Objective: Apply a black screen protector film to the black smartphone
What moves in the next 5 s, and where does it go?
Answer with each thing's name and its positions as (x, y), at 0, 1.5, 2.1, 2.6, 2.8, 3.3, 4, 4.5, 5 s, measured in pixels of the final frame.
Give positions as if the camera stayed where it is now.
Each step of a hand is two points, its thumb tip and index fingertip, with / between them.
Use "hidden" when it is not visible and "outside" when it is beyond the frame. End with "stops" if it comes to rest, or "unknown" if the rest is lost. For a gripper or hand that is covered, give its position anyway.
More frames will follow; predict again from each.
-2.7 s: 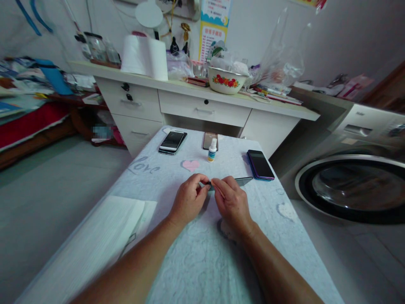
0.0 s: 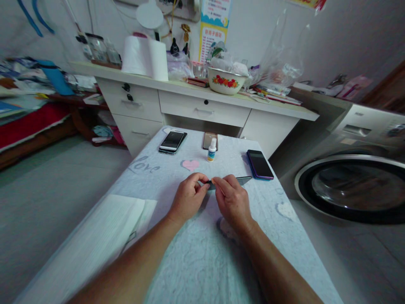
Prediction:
right hand: (218, 186)/(211, 181) (243, 175)/(239, 173) (249, 174)/(245, 171) (241, 176)/(236, 174) (233, 178)/(228, 174) (217, 183)/(211, 178) (227, 181)/(219, 175) (247, 174)/(242, 171) (251, 172)/(247, 170)

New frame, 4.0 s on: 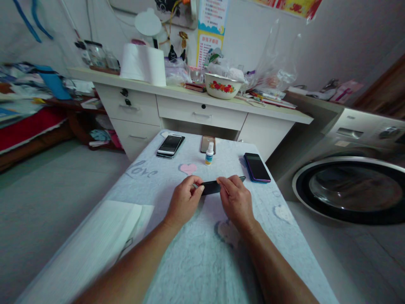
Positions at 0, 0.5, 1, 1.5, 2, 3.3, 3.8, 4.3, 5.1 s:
black smartphone: (216, 187) (219, 185) (221, 185) (222, 185) (224, 181) (220, 181) (215, 178) stops
left hand: (202, 188)/(203, 186) (203, 187)/(203, 186) (203, 186)/(203, 185) (203, 186)/(203, 184) (202, 187)/(202, 185) (212, 190)/(214, 185) (208, 188)/(211, 183) (208, 190)/(212, 183) (208, 190)/(212, 186)
right hand: (223, 185)/(216, 179) (243, 178)/(238, 174) (247, 176)/(244, 174) (244, 181)/(240, 182) unknown

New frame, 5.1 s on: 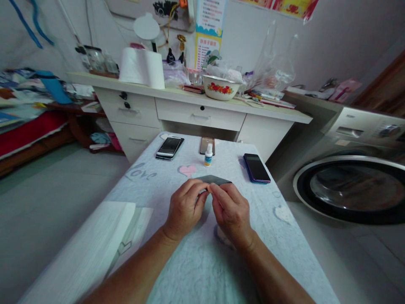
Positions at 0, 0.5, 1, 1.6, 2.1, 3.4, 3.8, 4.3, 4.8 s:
left hand: (206, 192)/(210, 188) (204, 190)/(207, 186) (208, 191)/(211, 185) (216, 187)/(218, 186) (215, 186)/(218, 183) (209, 187)/(211, 183) stops
right hand: (216, 196)/(208, 185) (227, 189)/(221, 179) (228, 188)/(223, 180) (233, 186)/(227, 178) (232, 187)/(225, 179) (230, 187)/(225, 180) (225, 190)/(220, 181) (220, 192)/(214, 182) (231, 186)/(226, 180)

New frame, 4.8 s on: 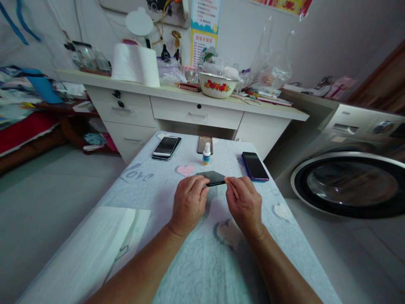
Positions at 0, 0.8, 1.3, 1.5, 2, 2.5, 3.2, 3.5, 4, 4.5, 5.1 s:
right hand: (230, 185)/(225, 179) (218, 191)/(211, 183) (229, 185)/(224, 179) (230, 184)/(225, 178) (221, 190)/(215, 182) (218, 191)/(212, 183) (226, 186)/(221, 180) (220, 190)/(214, 182) (221, 189)/(215, 181) (229, 184)/(224, 178) (234, 182)/(229, 178)

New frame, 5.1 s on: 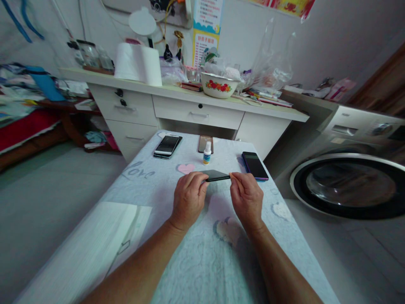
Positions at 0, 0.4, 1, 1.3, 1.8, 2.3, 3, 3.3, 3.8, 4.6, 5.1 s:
black smartphone: (215, 175) (214, 175) (215, 176) (216, 179) (220, 182) (221, 181) (220, 180) (220, 180) (220, 179) (222, 180) (222, 182)
left hand: (207, 182)/(208, 178) (205, 181)/(206, 177) (207, 183)/(209, 179) (206, 185)/(209, 180) (209, 189)/(213, 188) (207, 195)/(210, 193) (207, 197)/(208, 197) (207, 193)/(210, 193) (207, 192)/(210, 193) (206, 190)/(210, 189) (207, 189)/(211, 189)
right hand: (234, 180)/(229, 176) (232, 180)/(229, 175) (234, 179)/(230, 174) (236, 179)/(231, 174) (233, 182)/(227, 176) (219, 187)/(213, 181) (214, 189)/(208, 186) (214, 189)/(208, 186) (215, 189)/(210, 185) stops

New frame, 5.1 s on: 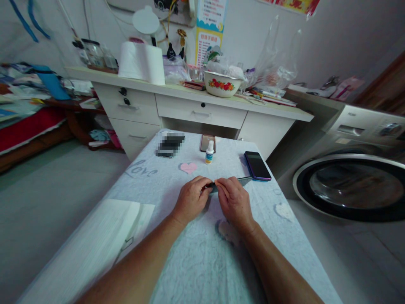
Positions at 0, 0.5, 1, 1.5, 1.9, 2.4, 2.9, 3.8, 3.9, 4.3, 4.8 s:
right hand: (219, 186)/(215, 182) (220, 186)/(215, 181) (216, 187)/(211, 183) (228, 180)/(224, 178) (216, 186)/(211, 184) (215, 188)/(210, 185) (226, 182)/(222, 180) (215, 189)/(210, 187) (215, 189)/(210, 187) (217, 187)/(213, 184) (218, 186)/(214, 183)

